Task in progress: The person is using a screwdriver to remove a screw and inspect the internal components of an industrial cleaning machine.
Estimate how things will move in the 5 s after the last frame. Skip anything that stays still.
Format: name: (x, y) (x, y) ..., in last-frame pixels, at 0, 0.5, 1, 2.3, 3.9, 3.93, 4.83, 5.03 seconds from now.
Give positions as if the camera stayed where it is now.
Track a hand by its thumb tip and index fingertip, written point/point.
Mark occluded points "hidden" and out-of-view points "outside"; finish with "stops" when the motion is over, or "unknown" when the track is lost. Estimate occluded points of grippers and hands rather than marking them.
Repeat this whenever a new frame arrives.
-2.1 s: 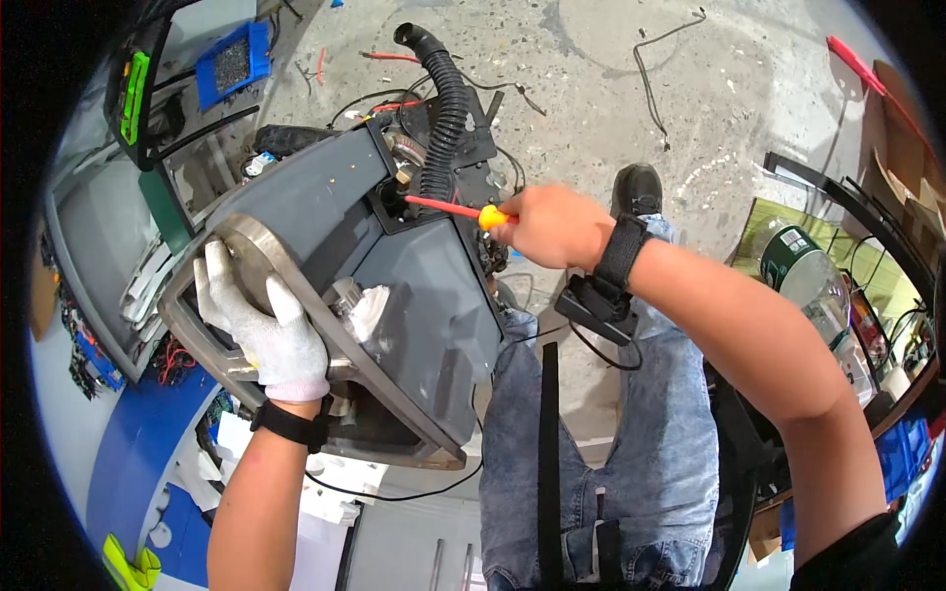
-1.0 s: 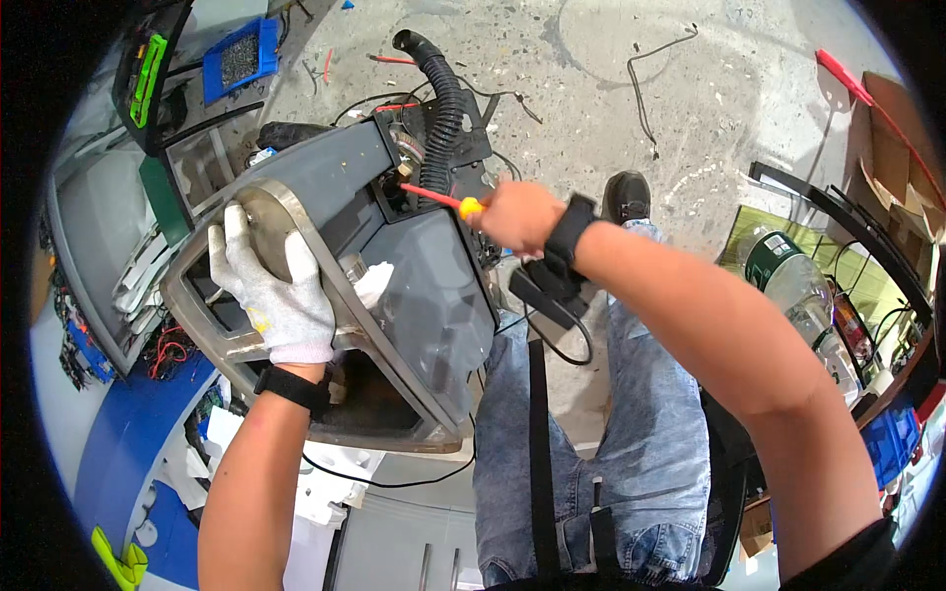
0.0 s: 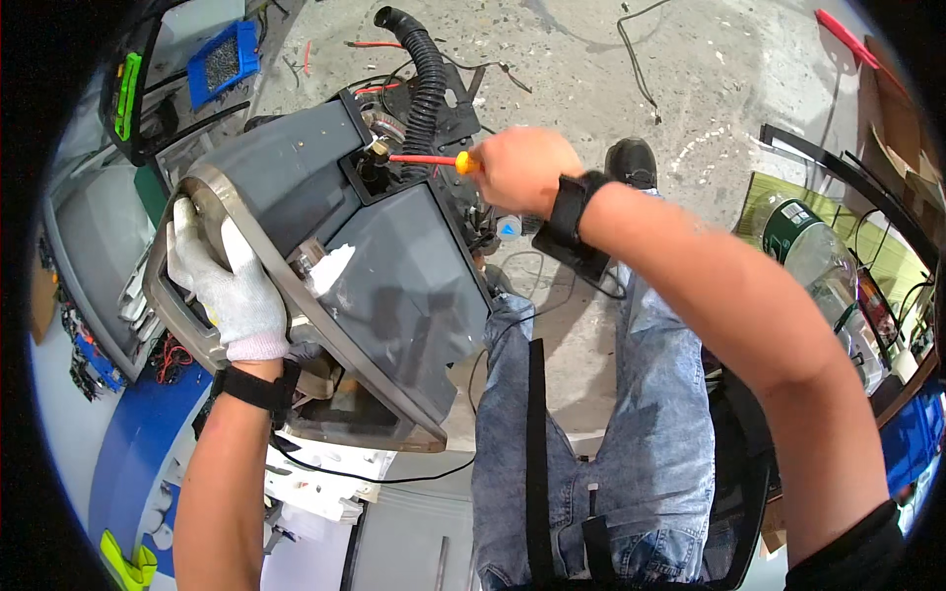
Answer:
red and yellow screwdriver: (458, 163) (428, 151) (433, 151) (447, 161) (455, 152) (454, 152) (429, 138) (471, 151)
left hand: (227, 222)/(178, 205) (232, 233)/(181, 214) (208, 240)/(171, 229) (232, 245)/(182, 222) (220, 239)/(180, 228) (220, 238)/(182, 228) (228, 243)/(180, 229) (240, 245)/(188, 225)
right hand: (489, 179)/(495, 172) (461, 165)/(466, 159) (465, 174)/(469, 178) (460, 174)/(482, 174) (497, 167)/(498, 164) (497, 165)/(497, 163) (477, 150)/(473, 148) (512, 158)/(512, 157)

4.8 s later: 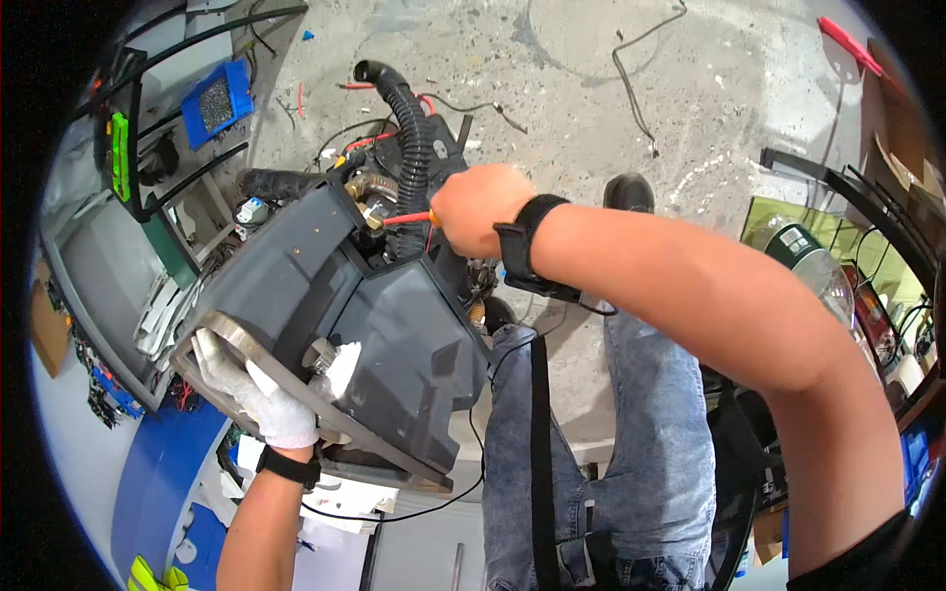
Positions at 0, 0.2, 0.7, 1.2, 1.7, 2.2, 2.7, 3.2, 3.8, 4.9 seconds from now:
red and yellow screwdriver: (426, 216) (467, 227) (686, 145) outside hidden hidden hidden (395, 29) (427, 139) (311, 91)
left hand: (251, 342)/(202, 326) (261, 338)/(208, 319) (301, 325)/(235, 307) (338, 314)/(276, 283) (338, 320)/(289, 285) (323, 332)/(272, 305) (341, 135)/(268, 174) (370, 50)/(359, 80) (408, 140)/(413, 139) (379, 233)/(377, 222)
right hand: (473, 229)/(469, 222) (506, 236)/(508, 230) (711, 198)/(719, 186) (798, 59)/(797, 61) unknown

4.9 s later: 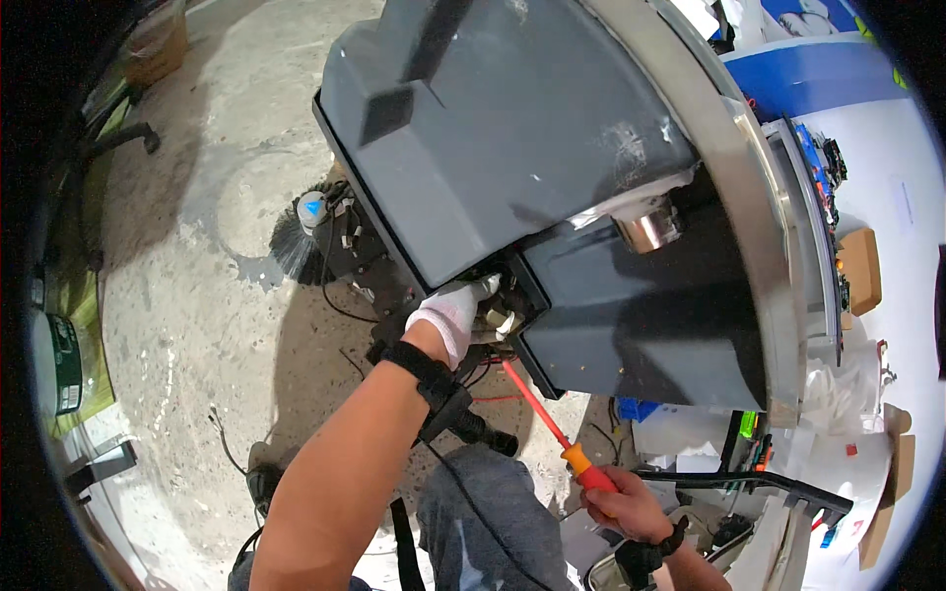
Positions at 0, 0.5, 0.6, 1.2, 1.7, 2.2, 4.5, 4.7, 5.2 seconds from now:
red and yellow screwdriver: (571, 449) (560, 442) (551, 447) (570, 458) (565, 429) (546, 407) (546, 434) (549, 438) (606, 478)
left hand: (493, 276)/(494, 282) (477, 283)/(497, 290) (474, 285)/(496, 293) (485, 289)/(501, 303) (486, 291)/(504, 301) (499, 297)/(514, 309) (491, 293)/(500, 300) (489, 294)/(508, 295) (514, 251)/(519, 276)
right hand: (586, 493)/(582, 485) (570, 488)/(562, 475) (565, 493)/(552, 483) (574, 512)/(587, 468) (579, 503)/(602, 445) (559, 486)/(589, 429) (561, 509)/(580, 450) (558, 508)/(577, 452) (620, 527)/(630, 486)

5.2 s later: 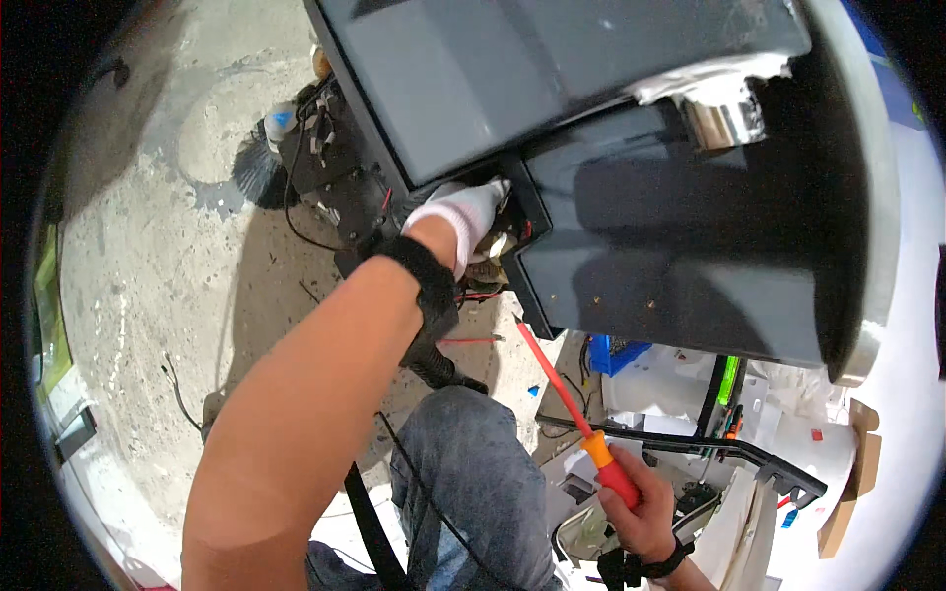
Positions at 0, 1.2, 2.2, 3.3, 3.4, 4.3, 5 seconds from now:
red and yellow screwdriver: (590, 437) (617, 402) (616, 372) (607, 404) (598, 400) (563, 447) (529, 395)
left hand: (501, 177)/(501, 207) (496, 210)/(487, 216) (456, 198)/(475, 227) (469, 207)/(481, 227) (466, 208)/(480, 226) (470, 211)/(491, 227) (465, 219)/(484, 242)
right hand: (606, 492)/(616, 447) (621, 450)/(630, 412) (632, 408)/(627, 375) (627, 439)/(618, 407) (615, 435)/(610, 404) (578, 475)/(576, 447) (518, 485)/(550, 420)

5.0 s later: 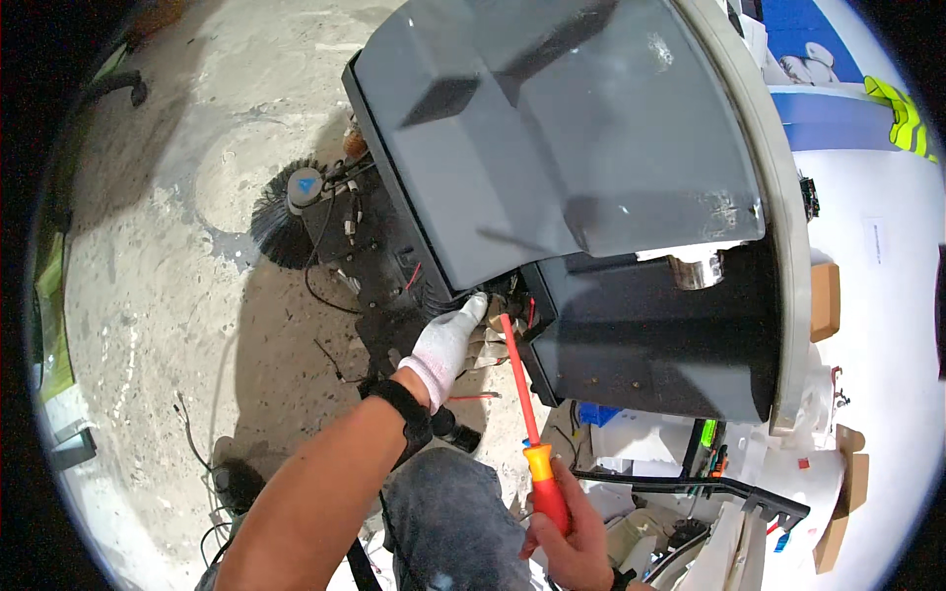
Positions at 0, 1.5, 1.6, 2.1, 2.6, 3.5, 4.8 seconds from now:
red and yellow screwdriver: (537, 448) (456, 334) (462, 329) (378, 388) (378, 388) (389, 412) (435, 409)
left hand: (480, 296)/(496, 315) (453, 350)/(440, 350) (452, 345)/(434, 345) (354, 448)/(333, 392) (342, 454)/(323, 428) (361, 468)/(342, 439) (437, 465)/(411, 433)
right hand: (530, 521)/(554, 467) (419, 426)/(426, 401) (415, 419)/(412, 402) (392, 376)/(370, 376) (401, 372)/(376, 370) (695, 511)/(676, 500) (786, 327)/(766, 290)

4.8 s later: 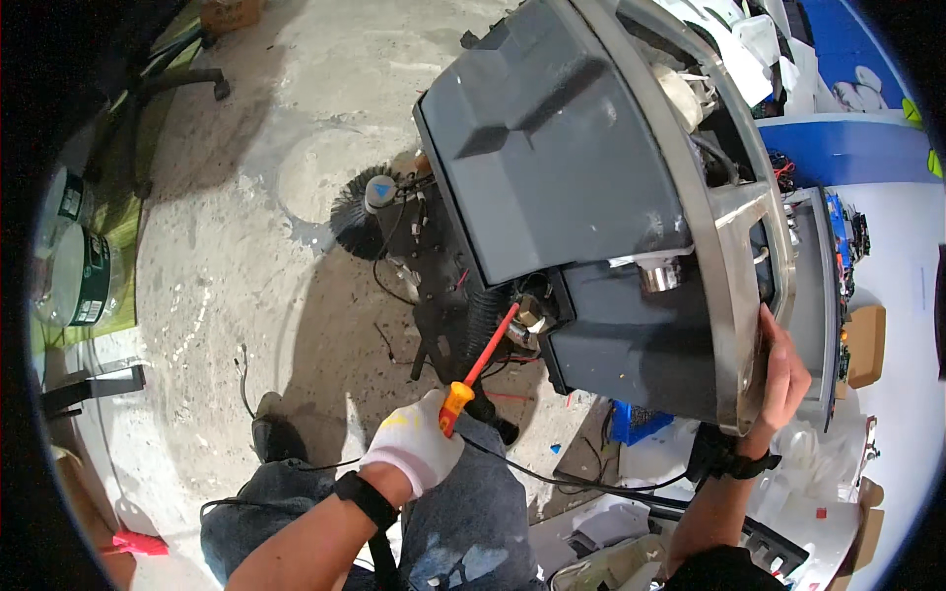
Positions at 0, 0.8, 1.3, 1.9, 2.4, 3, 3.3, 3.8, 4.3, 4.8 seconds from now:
red and yellow screwdriver: (464, 387) (481, 385) (467, 378) (459, 375) (452, 374) (462, 386) (474, 388) (470, 389) (457, 375) (460, 346)
left hand: (456, 433)/(440, 404) (470, 430)/(460, 418) (449, 422)/(441, 403) (435, 409)/(429, 391) (429, 410)/(428, 388) (447, 423)/(437, 403) (456, 423)/(446, 404) (466, 424)/(444, 407) (458, 392)/(444, 381) (454, 363)/(447, 349)
right hand: (779, 350)/(767, 315) (786, 345)/(773, 312) (785, 337)/(777, 304) (786, 337)/(784, 301) (782, 337)/(782, 304) (783, 335)/(779, 302) (790, 337)/(784, 301) (786, 334)/(780, 296) (797, 331)/(789, 290) (824, 345)/(829, 320)

